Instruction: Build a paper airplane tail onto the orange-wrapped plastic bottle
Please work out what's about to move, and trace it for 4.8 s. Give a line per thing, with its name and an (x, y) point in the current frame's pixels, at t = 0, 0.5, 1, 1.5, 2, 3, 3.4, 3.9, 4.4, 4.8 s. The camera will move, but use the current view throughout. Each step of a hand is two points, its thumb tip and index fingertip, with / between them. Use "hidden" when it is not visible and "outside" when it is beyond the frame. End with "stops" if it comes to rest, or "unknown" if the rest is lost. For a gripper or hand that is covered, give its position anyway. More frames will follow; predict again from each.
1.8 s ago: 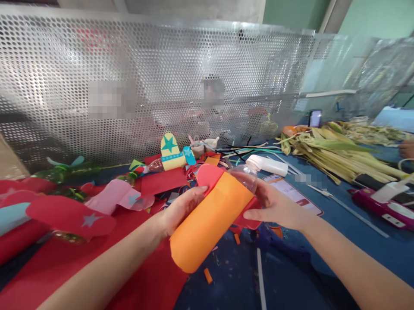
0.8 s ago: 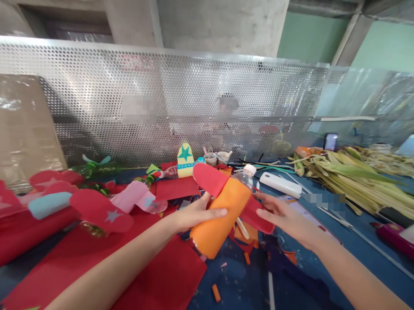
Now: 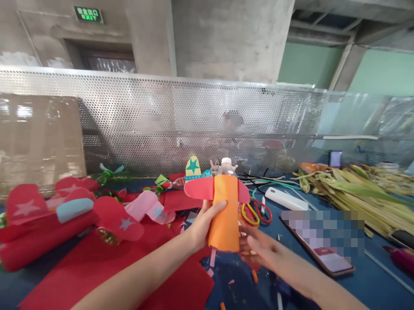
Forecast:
orange-wrapped plastic bottle with red wings: (225, 207) (251, 204) (251, 222) (251, 215) (231, 211) (233, 203) stops
small red paper sheet: (181, 200) (181, 200) (181, 200) (181, 200) (181, 200) (186, 201) (216, 242) (221, 253) (223, 257) (222, 256)
left hand: (226, 202)/(222, 196) (187, 165)/(207, 164) unknown
right hand: (248, 233)/(236, 231) (261, 235)/(255, 210) (285, 232)/(273, 209) (283, 203)/(266, 209) (305, 293)/(292, 266) (247, 241)/(245, 243) (246, 265)/(244, 253) (250, 264)/(243, 251) (246, 273)/(236, 253) (243, 271)/(242, 274)

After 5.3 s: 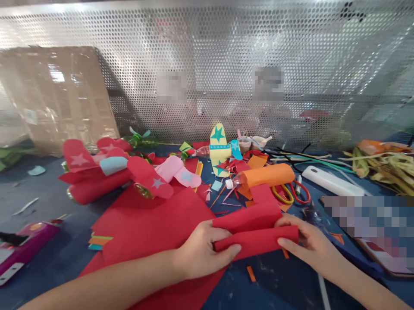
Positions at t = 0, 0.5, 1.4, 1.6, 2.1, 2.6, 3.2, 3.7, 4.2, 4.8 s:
small red paper sheet: (252, 230) (257, 231) (260, 228) (260, 227) (263, 219) (269, 210) (259, 222) (256, 222) (255, 219) (258, 232)
large red paper sheet: (168, 250) (168, 250) (168, 250) (168, 250) (166, 260) (160, 266) (155, 249) stops
left hand: (239, 244)/(231, 258) (229, 224)/(230, 223) (233, 223)/(235, 219) (221, 211)/(230, 220) (219, 189)/(224, 190) (202, 232)/(211, 200) (222, 203)/(227, 194) (233, 226)/(230, 208) (235, 231)/(227, 201) (230, 226)/(230, 209)
right hand: (275, 236)/(275, 234) (278, 227)/(271, 222) (282, 224)/(276, 213) (281, 225)/(275, 214) (284, 220)/(283, 213) (292, 212)/(288, 211) (286, 222)/(280, 217) (284, 224)/(284, 220) (286, 225)/(286, 223) (274, 251)/(263, 247)

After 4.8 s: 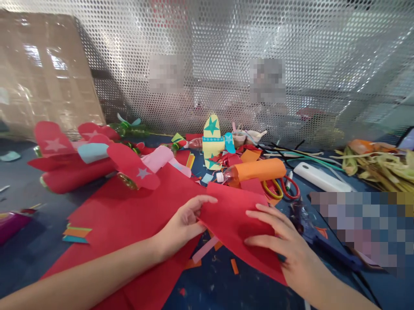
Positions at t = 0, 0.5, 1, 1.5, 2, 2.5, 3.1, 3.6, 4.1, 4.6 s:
small red paper sheet: (243, 226) (243, 230) (227, 238) (231, 232) (235, 221) (236, 213) (247, 202) (239, 201) (241, 205) (239, 205)
left hand: (214, 220)/(216, 202) (210, 219)/(221, 210) (206, 206)/(213, 189) (217, 217)/(222, 200) (207, 204)/(210, 192) (215, 216)/(216, 195) (212, 226)/(219, 203) (216, 225)/(219, 223) (215, 223)/(205, 222) (213, 218)/(203, 221)
right hand: (258, 244)/(247, 241) (256, 263)/(246, 251) (258, 273)/(245, 270) (265, 238)/(267, 239) (263, 241)/(258, 218) (263, 238)/(267, 239) (269, 225)/(271, 225) (265, 228)/(265, 232) (265, 230)/(282, 240) (265, 226)/(261, 223)

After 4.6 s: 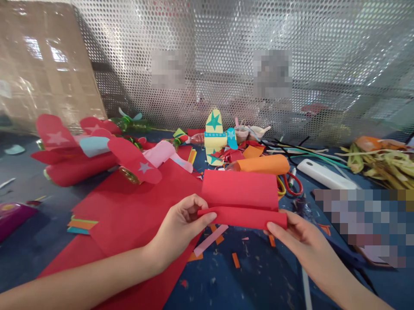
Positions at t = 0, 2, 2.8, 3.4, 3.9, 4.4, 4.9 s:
small red paper sheet: (241, 201) (258, 199) (266, 196) stops
left hand: (215, 213)/(204, 216) (247, 225)/(246, 218) (264, 224)/(261, 215) (264, 222)/(262, 211) (264, 224)/(262, 215) (263, 225)/(262, 223) (266, 228)/(263, 226)
right hand: (268, 222)/(263, 218) (260, 245)/(254, 226) (272, 223)/(268, 224) (273, 221)/(272, 223) (272, 220)/(272, 221) (270, 222)/(269, 217) (266, 224)/(268, 226)

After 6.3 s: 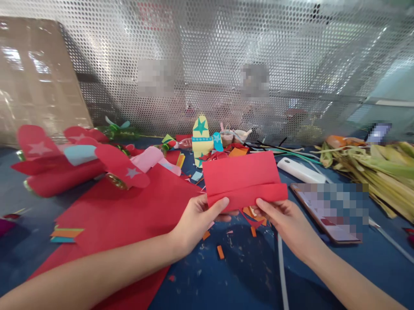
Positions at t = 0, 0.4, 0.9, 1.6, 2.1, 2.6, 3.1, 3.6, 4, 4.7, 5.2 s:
small red paper sheet: (243, 182) (245, 182) (247, 182) (246, 183) (246, 184) (251, 193) (246, 187) (234, 173) (245, 181) (247, 174) (246, 174)
left hand: (230, 199)/(235, 198) (227, 196)/(235, 200) (229, 193)/(232, 200) (238, 210)/(239, 201) (236, 206)/(236, 204) (243, 217)/(242, 216) (241, 212)/(240, 210) (232, 197)/(231, 196) (237, 205)/(238, 203) (221, 179)/(229, 186) (212, 170)/(216, 167)
right hand: (256, 201)/(253, 204) (258, 198)/(257, 196) (257, 200)/(254, 200) (256, 200)/(251, 198) (256, 202)/(256, 209) (245, 222)/(244, 212) (253, 207)/(250, 202) (273, 185)/(266, 188) (256, 202)/(255, 203) (262, 193)/(260, 194) (253, 201)/(248, 199)

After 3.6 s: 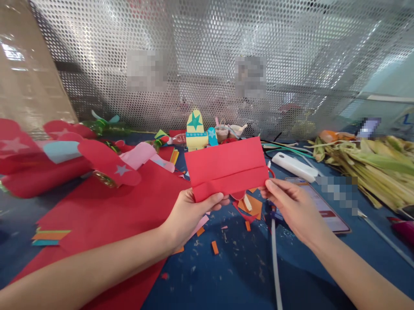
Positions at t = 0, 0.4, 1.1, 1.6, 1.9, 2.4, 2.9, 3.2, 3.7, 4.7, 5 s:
small red paper sheet: (227, 169) (239, 177) (241, 170) (239, 169) (233, 173) (233, 179) (244, 198) (244, 197) (230, 175) (225, 168) (233, 171)
left hand: (226, 193)/(224, 192) (231, 202)/(231, 200) (214, 175)/(222, 182) (205, 167)/(209, 163) (221, 186)/(219, 186) (226, 198)/(224, 200) (233, 217)/(231, 214) (235, 217)/(232, 214) (224, 194)/(221, 200) (218, 186)/(214, 190) (220, 191)/(218, 189)
right hand: (266, 181)/(259, 184) (249, 198)/(248, 198) (255, 188)/(253, 189) (247, 197)/(242, 195) (245, 200)/(241, 196) (248, 203)/(250, 190) (235, 224)/(234, 213) (237, 224)/(235, 208) (254, 197)/(255, 198) (255, 190)/(246, 198) (252, 193)/(246, 192)

